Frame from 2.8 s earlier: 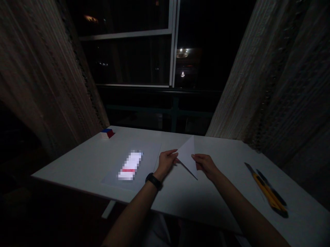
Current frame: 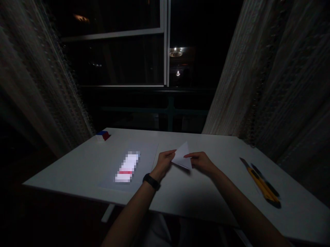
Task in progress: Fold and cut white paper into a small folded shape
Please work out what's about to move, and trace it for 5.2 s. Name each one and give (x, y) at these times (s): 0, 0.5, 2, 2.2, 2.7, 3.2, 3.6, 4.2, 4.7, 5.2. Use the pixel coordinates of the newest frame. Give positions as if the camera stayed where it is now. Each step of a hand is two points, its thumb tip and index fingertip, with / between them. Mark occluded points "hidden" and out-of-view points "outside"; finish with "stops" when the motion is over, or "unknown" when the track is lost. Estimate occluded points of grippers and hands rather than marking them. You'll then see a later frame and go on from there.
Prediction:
folded white paper: (182, 156) (183, 158) (187, 163) (188, 165) (189, 166) (191, 167) (192, 167) stops
left hand: (177, 154)/(177, 151) (179, 154)/(178, 149) (179, 154)/(177, 153) (181, 155)/(179, 154) (182, 156)/(179, 154) (182, 156)/(180, 155) (183, 157)/(180, 155) (184, 159)/(181, 157) stops
right hand: (188, 161)/(184, 158) (188, 155)/(190, 161) (187, 154)/(186, 154) (185, 156)/(184, 156) (186, 157)/(185, 156) (186, 157)/(186, 157) (187, 158)/(186, 157) (188, 160)/(188, 159) stops

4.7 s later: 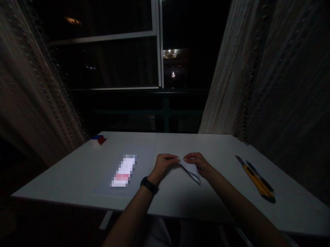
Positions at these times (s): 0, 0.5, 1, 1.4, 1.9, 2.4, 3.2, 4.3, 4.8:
folded white paper: (191, 169) (191, 168) (189, 167) (188, 167) (186, 164) (184, 161) stops
left hand: (180, 161)/(178, 158) (180, 161)/(178, 159) (178, 157)/(177, 156) (179, 158)/(177, 155) (177, 157)/(176, 156) (176, 155)/(174, 154) (176, 156)/(174, 156) (175, 156)/(173, 157) (174, 155)/(173, 154)
right hand: (185, 161)/(185, 160) (185, 162)/(185, 160) (183, 159)/(183, 158) (182, 158)/(183, 158) (183, 156)/(183, 155) (183, 155)/(185, 156) stops

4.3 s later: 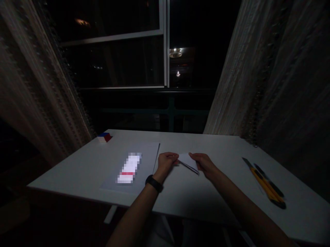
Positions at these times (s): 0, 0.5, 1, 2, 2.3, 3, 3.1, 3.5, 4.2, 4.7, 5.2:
right hand: (189, 155)/(191, 160) (190, 154)/(191, 156) (188, 157)/(188, 155) (188, 160)/(188, 158) (189, 160)/(189, 149) (190, 155)/(191, 152) (190, 155)/(190, 152) (191, 156)/(190, 154) (191, 155)/(191, 153) (191, 153)/(191, 151) (192, 151)/(193, 155)

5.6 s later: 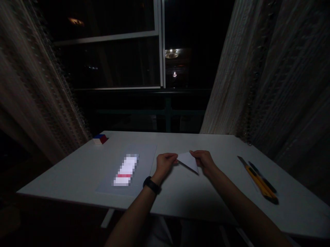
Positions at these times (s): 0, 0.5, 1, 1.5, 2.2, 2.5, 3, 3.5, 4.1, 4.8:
folded white paper: (188, 161) (187, 161) (186, 161) (184, 172) (180, 172) (179, 170) (178, 169) (178, 167) (177, 168) (175, 168)
left hand: (179, 156)/(178, 156) (178, 156)/(176, 156) (176, 156)/(174, 156) (182, 159)/(180, 167) (180, 160)/(178, 166) (180, 158)/(177, 165) (176, 157)/(174, 164) (176, 156)/(172, 160) stops
right hand: (189, 152)/(192, 156) (188, 153)/(192, 158) (186, 156)/(191, 161) (185, 165)/(192, 169) (181, 165)/(187, 171) (181, 164)/(186, 171) (180, 164)/(184, 170) (179, 163)/(182, 169) (179, 166)/(183, 171) (179, 169)/(183, 172)

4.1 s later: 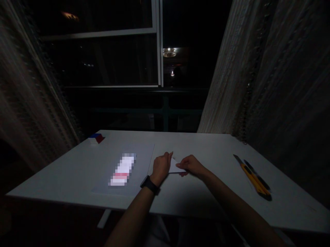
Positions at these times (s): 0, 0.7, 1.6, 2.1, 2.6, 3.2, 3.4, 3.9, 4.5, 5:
folded white paper: (174, 167) (172, 167) (172, 167) (172, 167) (171, 166) (171, 165) (171, 165) (173, 168) (175, 174) (177, 173)
left hand: (172, 154)/(169, 158) (170, 154)/(167, 158) (171, 155)/(167, 159) (170, 154)/(167, 159) (169, 154)/(166, 158) (167, 152)/(165, 158) (167, 152)/(165, 158) (171, 153)/(170, 162) (179, 162)/(176, 167) (178, 162)/(173, 167)

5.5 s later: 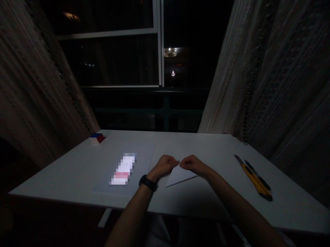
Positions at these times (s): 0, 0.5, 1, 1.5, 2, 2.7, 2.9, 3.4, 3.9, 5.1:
folded white paper: (179, 176) (176, 168) (176, 163) (180, 173) (187, 172) (178, 163) (178, 162) (179, 166) (181, 167) (191, 156)
left hand: (181, 162)/(175, 168) (175, 156)/(171, 162) (172, 153)/(170, 160) (180, 162)/(179, 165) (180, 163)/(180, 166) (177, 154)/(174, 160) (176, 153)/(173, 161) (178, 155)/(176, 162) (179, 161)/(178, 163) (178, 158)/(177, 159)
right hand: (181, 167)/(182, 168) (190, 166)/(189, 168) (191, 153)/(189, 152) (183, 162)/(185, 163) (189, 159)/(190, 160) (186, 155)/(187, 158) (188, 154)/(189, 157) (183, 156)/(184, 157) (181, 159)/(181, 161) (193, 147)/(194, 151)

